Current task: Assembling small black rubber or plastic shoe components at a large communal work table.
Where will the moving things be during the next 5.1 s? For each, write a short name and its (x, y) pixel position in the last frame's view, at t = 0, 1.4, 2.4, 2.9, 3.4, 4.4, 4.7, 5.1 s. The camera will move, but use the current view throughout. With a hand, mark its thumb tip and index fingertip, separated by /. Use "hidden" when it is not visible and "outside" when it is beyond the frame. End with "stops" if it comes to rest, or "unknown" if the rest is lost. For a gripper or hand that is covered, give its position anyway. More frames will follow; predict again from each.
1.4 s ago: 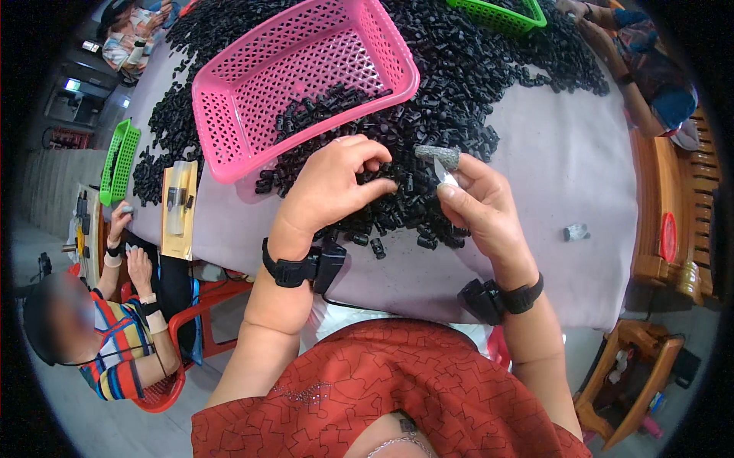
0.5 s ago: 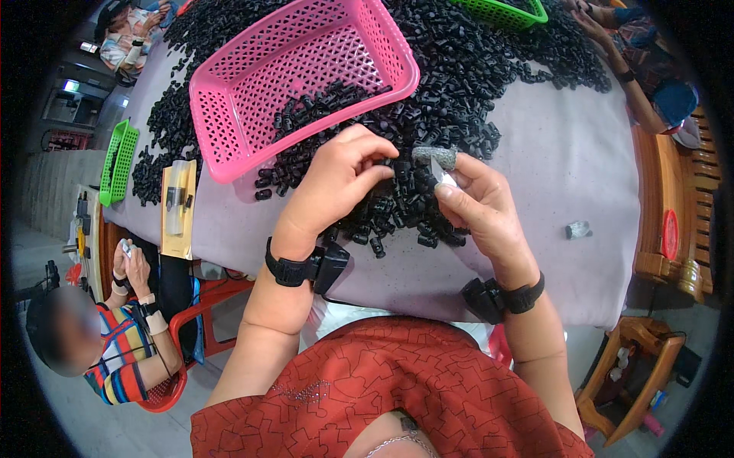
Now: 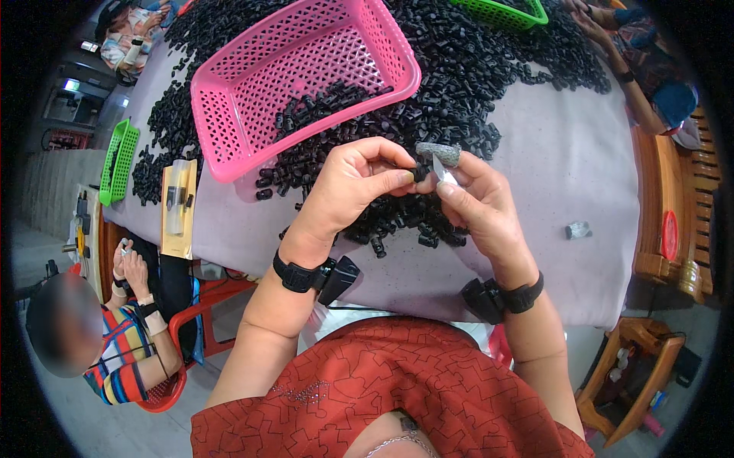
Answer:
small trimming blade: (444, 174) (433, 183) (438, 179) (432, 183) (426, 193) (428, 190) (429, 196) (433, 188)
small black plastic part: (420, 173) (414, 178) (401, 158) (405, 159) (414, 172) (411, 180) stops
left hand: (408, 174)/(412, 160) (402, 165)/(419, 153) (393, 153)/(403, 142) (391, 151)/(407, 140) (405, 161)/(416, 144) (405, 168)/(419, 148) stops
right hand: (440, 183)/(428, 156) (430, 199)/(420, 162) (434, 194)/(426, 158) (430, 199)/(424, 161) (426, 208)/(416, 167) (426, 206)/(415, 163) (430, 211)/(415, 171) (430, 205)/(416, 164)

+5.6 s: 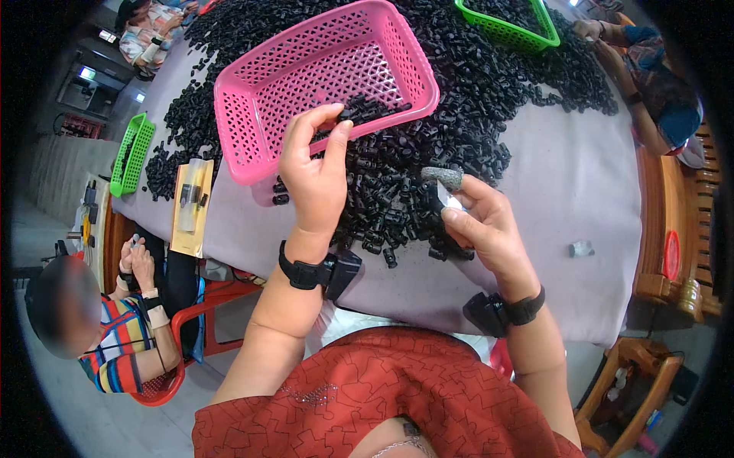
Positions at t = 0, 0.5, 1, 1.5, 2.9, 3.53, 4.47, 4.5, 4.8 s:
small trimming blade: (448, 199) (448, 200) (465, 185) (464, 187) (439, 208) (446, 198) (437, 209) (438, 208) (447, 196)
left hand: (348, 126)/(341, 113) (363, 135)/(359, 117) (411, 198)/(412, 174) (412, 194)/(413, 181) (417, 179)/(433, 164) (419, 183)/(436, 169) (418, 179)/(433, 164) (418, 179)/(433, 164) (421, 181)/(439, 167)
right hand: (444, 212)/(433, 179) (442, 212)/(430, 182) (460, 189)/(450, 172) (456, 193)/(446, 175) (438, 223)/(428, 181) (441, 212)/(429, 182) (436, 217)/(425, 178) (436, 217)/(425, 178) (442, 207)/(430, 179)

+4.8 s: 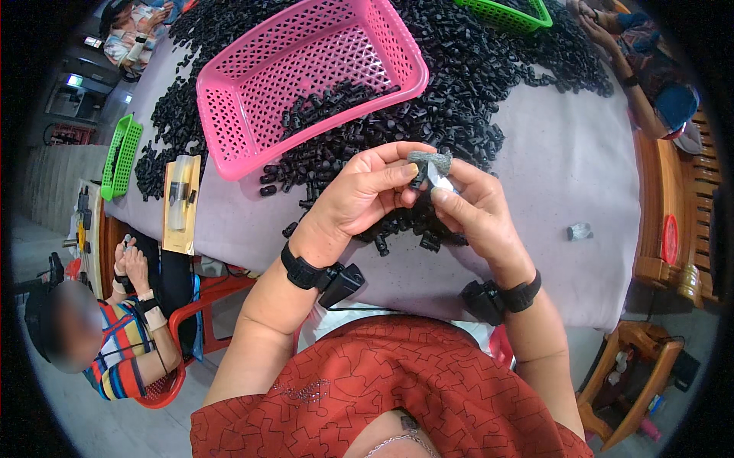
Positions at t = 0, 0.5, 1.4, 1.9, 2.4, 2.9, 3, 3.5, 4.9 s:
small trimming blade: (439, 180) (454, 171) (452, 171) (438, 181) (434, 182) stops
small black plastic part: (419, 175) (414, 165) (413, 163) (410, 160) (417, 172) (419, 180) (422, 184) stops
left hand: (411, 165)/(430, 150) (404, 157)/(420, 149) (401, 154)/(416, 146) (399, 153)/(411, 141) (405, 158)/(419, 142) (411, 166)/(425, 148) (415, 171)/(428, 151) stops
right hand: (434, 191)/(421, 163) (446, 177)/(435, 157) (444, 177)/(435, 158) (435, 190)/(426, 155) (432, 194)/(421, 161) (432, 198)/(419, 164) (432, 196)/(421, 161) (432, 195)/(420, 162) (431, 198)/(419, 168)

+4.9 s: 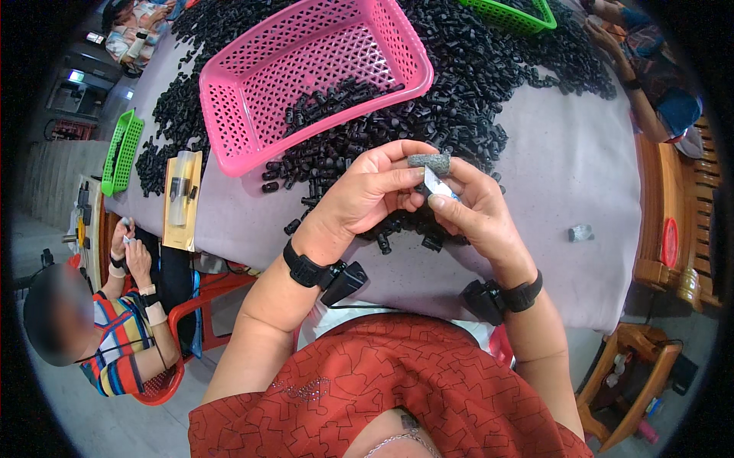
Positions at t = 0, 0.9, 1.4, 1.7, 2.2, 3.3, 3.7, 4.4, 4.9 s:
small black plastic part: (422, 185) (423, 181) (419, 178) (418, 177) (419, 177) (421, 169) (420, 167) (417, 166) (414, 161)
left hand: (420, 169)/(433, 153) (419, 169)/(435, 151) (413, 161)/(431, 148) (412, 161)/(430, 147) (413, 160)/(431, 147) (410, 160)/(430, 145) (409, 158)/(429, 145) (405, 157)/(427, 142) (403, 149)/(421, 135)

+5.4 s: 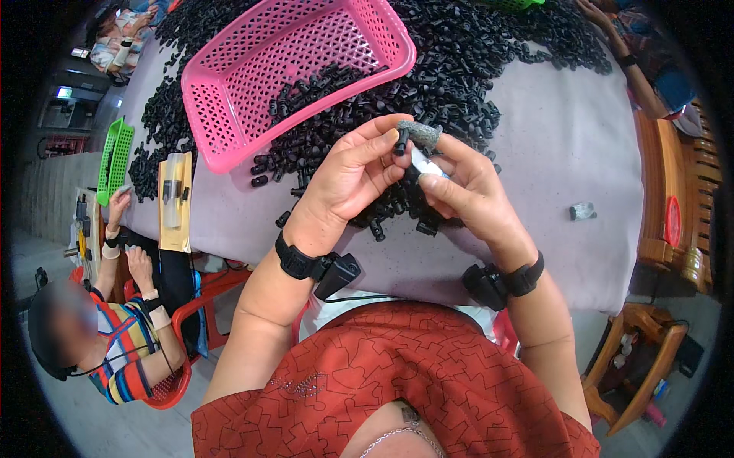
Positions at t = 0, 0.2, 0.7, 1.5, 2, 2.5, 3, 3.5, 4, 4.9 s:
small trimming blade: (425, 165) (430, 158) (426, 164) (430, 160) (440, 150) (439, 151) (436, 149) (437, 152) (434, 152) (417, 177)
small black plastic part: (401, 141) (396, 137) (402, 142) (409, 158) (296, 86) hidden hidden hidden hidden hidden
small black plastic part: hidden hidden hidden hidden hidden hidden hidden hidden (382, 143) (405, 153)
left hand: (389, 132)/(408, 117) (383, 128)/(400, 114) (388, 130)/(406, 113) (404, 145)/(419, 124) (298, 91)/(288, 75) (285, 91)/(279, 74) (370, 133)/(376, 116) (375, 147)/(382, 127) (377, 148)/(386, 125) (393, 143)/(411, 127)
right hand: (421, 179)/(409, 135) (426, 170)/(415, 132) (424, 177)/(413, 132) (426, 172)/(410, 137) (433, 160)/(423, 144) (431, 162)/(420, 145) (430, 162)/(420, 149) (431, 164)/(419, 152) (428, 164)/(420, 154) (417, 190)/(406, 132)

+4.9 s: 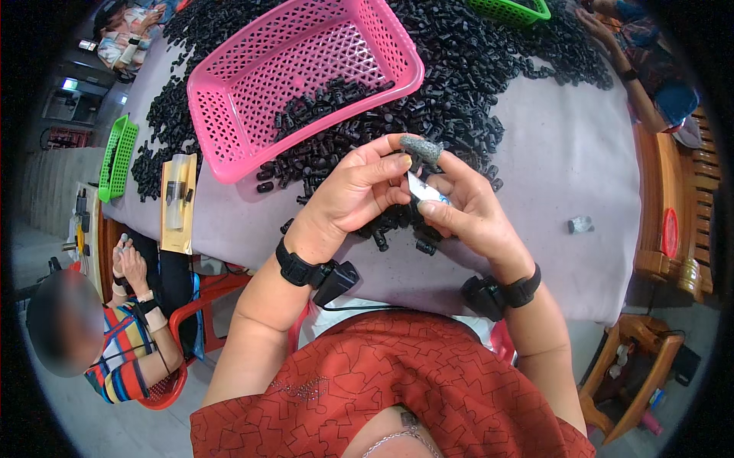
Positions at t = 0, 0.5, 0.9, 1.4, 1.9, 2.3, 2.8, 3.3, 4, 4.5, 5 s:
small trimming blade: (423, 190) (425, 191) (425, 190) (428, 186) (432, 182) (436, 175) (436, 175) (433, 177) (430, 177) stops
small black plastic part: (412, 166) (414, 169) (415, 172) (414, 178) (416, 184) (419, 176) (420, 176) (419, 182) (416, 182) stops
left hand: (401, 157)/(418, 140) (399, 161)/(423, 144) (404, 161)/(425, 147) (406, 159)/(427, 149) (410, 165)/(433, 155) (411, 163)/(425, 157) stops
right hand: (423, 203)/(414, 146) (426, 205)/(412, 148) (426, 201)/(410, 153) (428, 199)/(410, 154) (430, 194)/(410, 163) (434, 188)/(419, 157) (434, 189)/(419, 155) (430, 191)/(416, 157) (429, 192)/(415, 156) stops

